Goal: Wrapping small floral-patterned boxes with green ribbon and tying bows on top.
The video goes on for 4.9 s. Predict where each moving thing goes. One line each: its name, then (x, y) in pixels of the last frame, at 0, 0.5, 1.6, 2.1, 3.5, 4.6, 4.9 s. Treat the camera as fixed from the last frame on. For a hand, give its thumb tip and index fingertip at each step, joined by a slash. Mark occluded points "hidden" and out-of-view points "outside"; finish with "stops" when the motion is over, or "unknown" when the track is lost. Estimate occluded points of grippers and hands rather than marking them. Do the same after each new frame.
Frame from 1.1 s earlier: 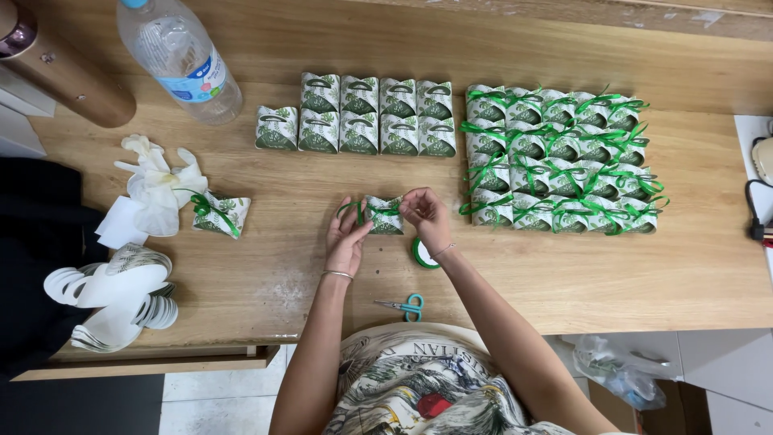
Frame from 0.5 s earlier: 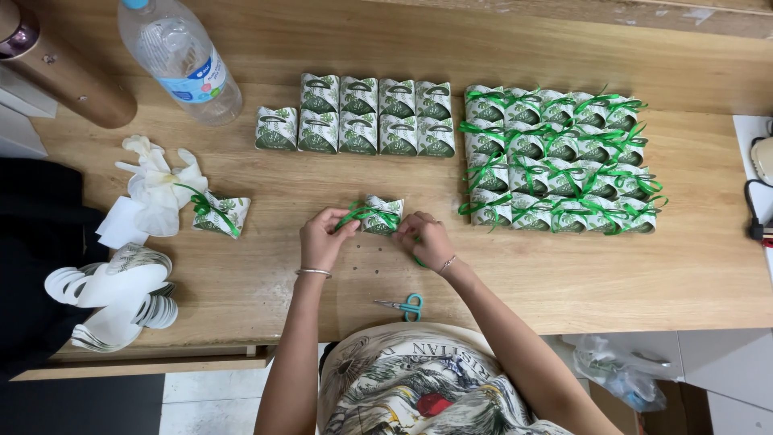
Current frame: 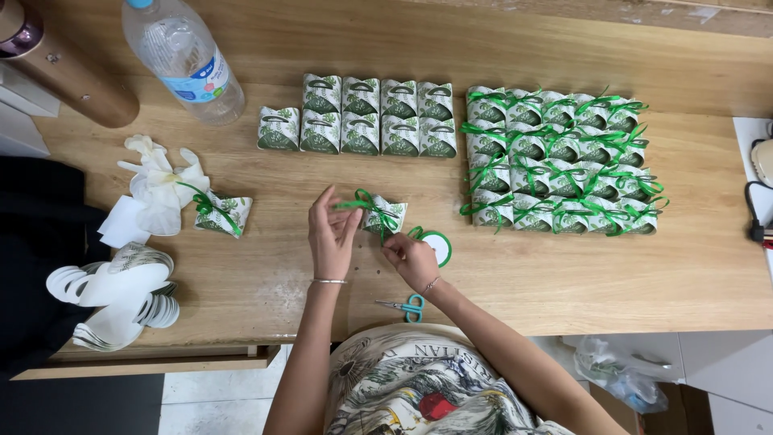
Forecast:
left hand: (357, 209)/(331, 188) (369, 242)/(366, 236) (369, 217)/(349, 204) (366, 217)/(365, 214) (369, 221)/(365, 213) (380, 225)/(375, 218) (378, 222)/(370, 222)
right hand: (383, 251)/(388, 248) (392, 226)/(400, 225) (393, 219)/(397, 216) (389, 218)/(393, 217) (393, 213)/(397, 209) (393, 228)/(398, 205) (403, 230)/(408, 207)

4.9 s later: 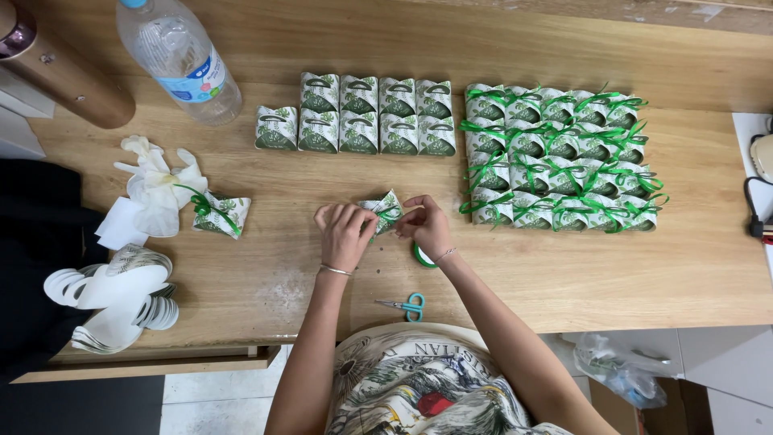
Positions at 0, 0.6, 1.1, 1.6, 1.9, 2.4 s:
left hand: (377, 221)/(370, 220) (379, 218)/(370, 218) (358, 206)/(355, 212) (357, 209)/(360, 214) stops
right hand: (403, 229)/(407, 206) (423, 234)/(426, 222) (394, 213)/(404, 210) (395, 215)/(400, 214) (399, 207)/(402, 196) (407, 204)/(411, 194)

